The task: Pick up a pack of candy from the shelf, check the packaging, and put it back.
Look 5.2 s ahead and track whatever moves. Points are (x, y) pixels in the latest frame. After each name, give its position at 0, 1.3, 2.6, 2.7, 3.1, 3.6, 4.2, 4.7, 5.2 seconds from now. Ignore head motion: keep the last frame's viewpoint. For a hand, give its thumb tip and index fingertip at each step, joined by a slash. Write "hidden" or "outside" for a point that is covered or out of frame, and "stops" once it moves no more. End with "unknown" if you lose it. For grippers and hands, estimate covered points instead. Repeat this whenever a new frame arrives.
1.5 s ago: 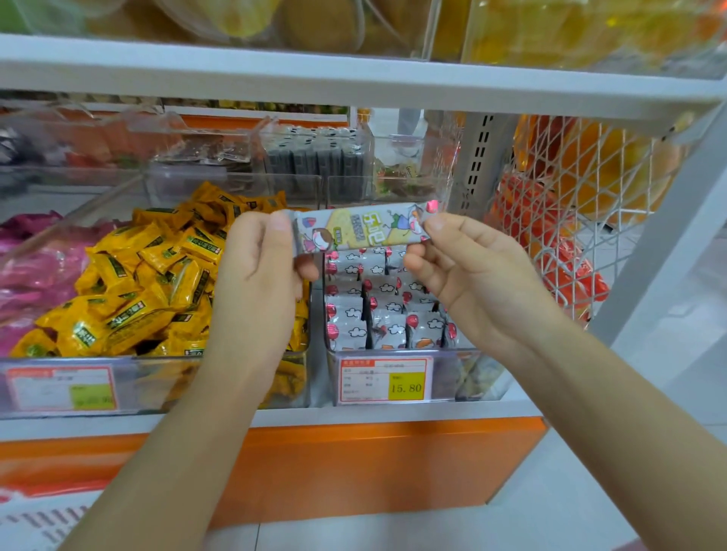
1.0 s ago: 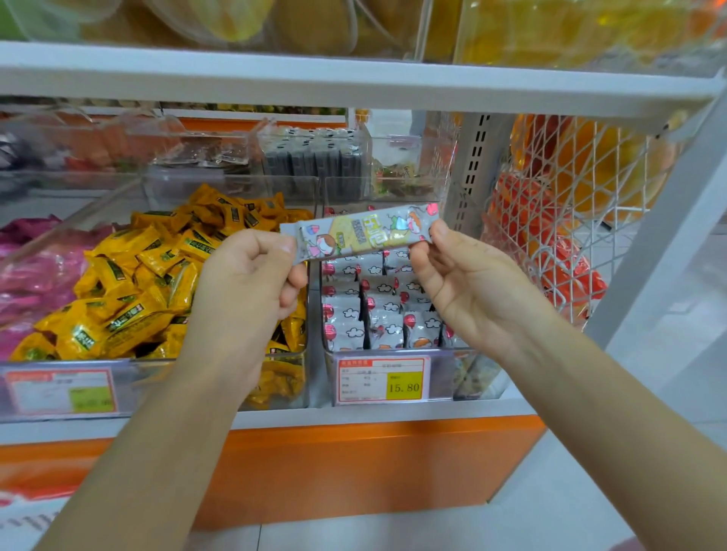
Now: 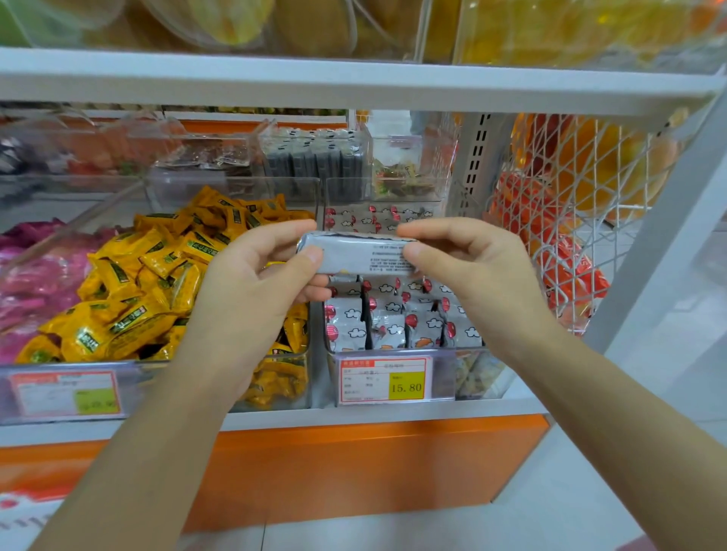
silver cartoon candy pack: (359, 255) (401, 217) hidden hidden hidden hidden hidden hidden hidden
silver cartoon candy pack: hidden hidden (342, 221) (350, 204) (383, 241) (378, 269) (384, 271) (381, 283) (400, 296)
left hand: (313, 247)/(314, 215) (335, 241)/(324, 205) (332, 252)/(318, 213) (333, 252)/(317, 212) (323, 239)/(327, 216) (289, 248)/(328, 267) (320, 269)/(335, 220) (339, 267)/(351, 240) (365, 287)/(361, 280)
right hand: (404, 246)/(399, 227) (423, 210)/(433, 200) (343, 206)/(342, 209) (355, 183)/(354, 190) (434, 222)/(433, 231) (443, 261)/(442, 272) (443, 260)/(448, 262) (425, 271)/(420, 262) (430, 261)/(439, 286)

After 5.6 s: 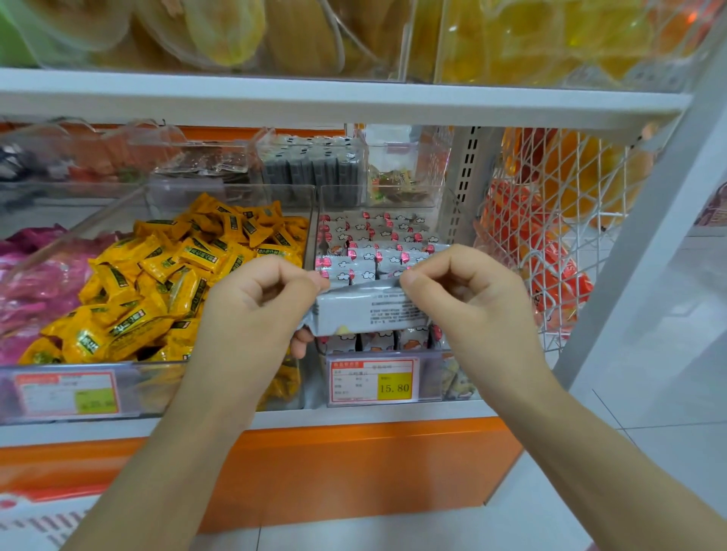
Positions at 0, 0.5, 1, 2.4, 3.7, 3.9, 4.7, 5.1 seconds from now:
silver cartoon candy pack: (366, 307) (359, 291) (389, 225) hidden hidden hidden hidden hidden
silver cartoon candy pack: hidden hidden hidden (341, 221) (356, 255) (367, 255) (365, 274) (383, 285)
left hand: (314, 271)/(324, 294) (317, 259)/(301, 302) (335, 258)/(317, 224) (328, 268)/(316, 221) (273, 237)/(306, 258) (295, 252)/(321, 247) (321, 251)/(331, 237) (350, 278)/(348, 274)
right hand: (400, 277)/(406, 296) (390, 281)/(384, 264) (416, 214)/(426, 209) (329, 194)/(328, 200) (418, 260)/(411, 247) (431, 257)/(436, 248) (403, 261)/(397, 248) (418, 251)/(416, 270)

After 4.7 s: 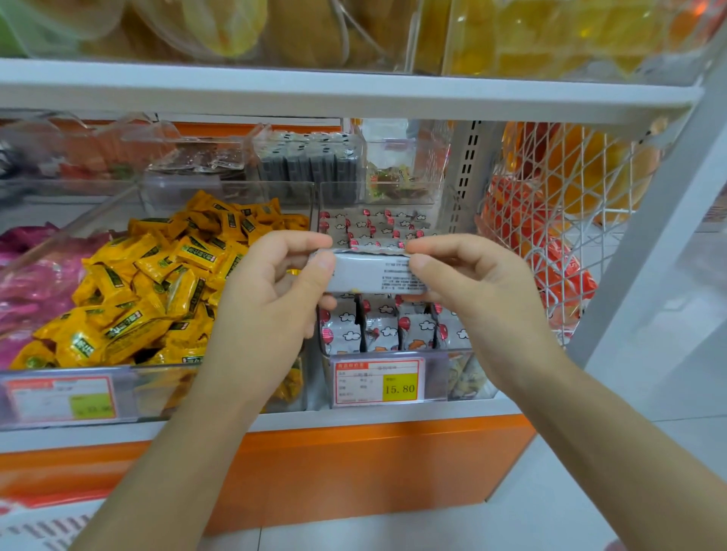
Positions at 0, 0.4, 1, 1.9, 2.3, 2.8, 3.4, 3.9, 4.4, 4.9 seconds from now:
silver cartoon candy pack: (370, 273) (389, 285) (364, 266) (453, 232) (456, 229) (363, 199) hidden hidden hidden hidden
silver cartoon candy pack: hidden hidden hidden hidden hidden hidden hidden (338, 223) (384, 208) (393, 247)
left hand: (325, 250)/(335, 235) (355, 277)/(354, 274) (311, 242)/(316, 276) (407, 239)/(374, 222) (382, 245)/(351, 224) (401, 260)/(363, 246) (337, 259)/(304, 217) (339, 259)/(312, 226) (330, 251)/(311, 218) (323, 234)/(326, 298)
right hand: (409, 259)/(403, 246) (424, 249)/(423, 269) (395, 278)/(396, 217) (462, 218)/(478, 217) (469, 218)/(478, 223) (366, 192)/(373, 179) (337, 221)/(340, 232) (330, 198)/(331, 204) (431, 177)/(429, 179) (447, 222)/(442, 236)

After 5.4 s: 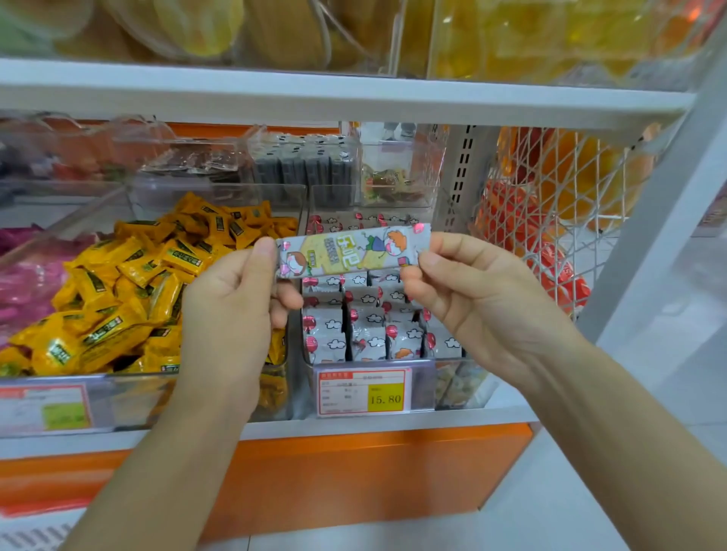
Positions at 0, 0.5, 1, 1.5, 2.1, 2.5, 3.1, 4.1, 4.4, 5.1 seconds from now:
silver cartoon candy pack: (352, 251) (372, 254) (360, 267) (378, 289) (352, 262) (428, 220) (377, 182) hidden hidden hidden
silver cartoon candy pack: hidden hidden hidden hidden hidden hidden hidden hidden (328, 202) (384, 266)
left hand: (260, 239)/(293, 273) (296, 263)/(325, 236) (313, 264)/(322, 221) (340, 274)/(342, 275) (279, 235)/(307, 273) (352, 244)/(340, 226) (369, 238)/(347, 239) (329, 254)/(304, 205) (330, 253)/(302, 209) (316, 261)/(327, 277)
right hand: (416, 260)/(416, 247) (437, 235)/(429, 245) (408, 260)/(402, 235) (413, 250)/(421, 280) (385, 274)/(388, 228) (443, 206)/(460, 203) (383, 167)/(397, 164) (328, 201)/(325, 202) (325, 179)/(327, 189) (439, 251)/(440, 266)

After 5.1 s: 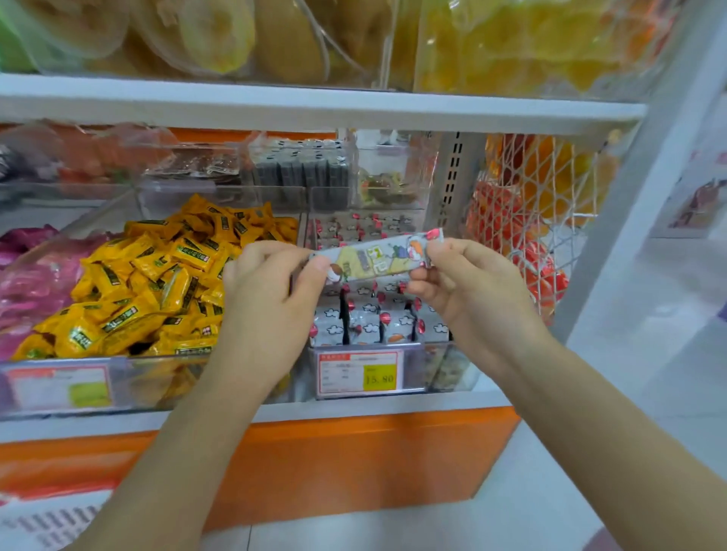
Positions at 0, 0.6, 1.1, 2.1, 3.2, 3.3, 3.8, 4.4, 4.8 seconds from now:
silver cartoon candy pack: (377, 258) (366, 250) (374, 249) (380, 283) (444, 183) (433, 178) (354, 173) hidden hidden
left hand: (316, 254)/(326, 269) (281, 227)/(305, 268) (313, 258)/(342, 225) (345, 265)/(345, 287) (383, 227)/(354, 204) (380, 225)/(345, 200) (381, 224)/(335, 215) (346, 257)/(328, 223) (342, 261)/(330, 223)
right hand: (427, 245)/(427, 257) (428, 255)/(418, 247) (427, 245)/(418, 244) (407, 252)/(411, 271) (453, 171)/(460, 162) (443, 168)/(448, 163) (360, 162)/(362, 151) (334, 202)/(316, 203) (323, 205)/(323, 206)

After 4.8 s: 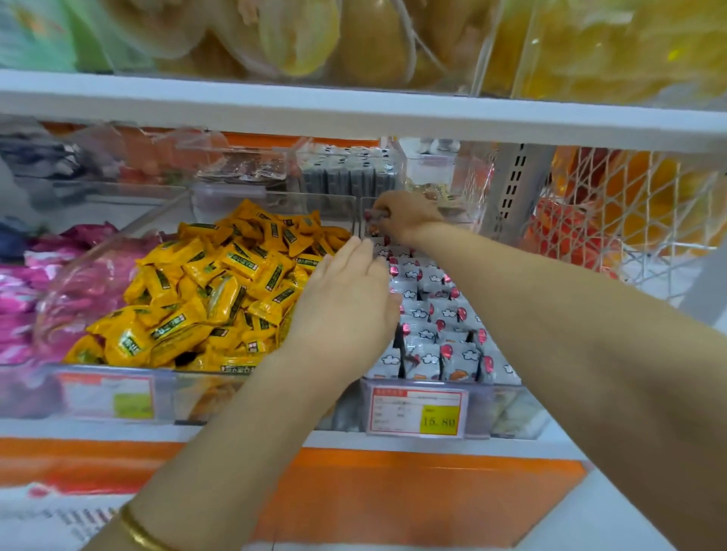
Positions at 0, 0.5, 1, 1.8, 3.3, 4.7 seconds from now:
silver cartoon candy pack: hidden hidden (421, 360) (442, 338) (448, 275) (438, 308)
left hand: (400, 281)/(386, 239) (400, 281)/(388, 241) (388, 305)/(385, 271) (403, 300)/(395, 277) (378, 261)/(417, 249) (403, 274)/(392, 306)
right hand: (374, 216)/(373, 217) (364, 225)/(373, 232) (434, 274)/(412, 266) (437, 273)/(453, 293) (513, 255)/(518, 267) (471, 276)/(475, 290)

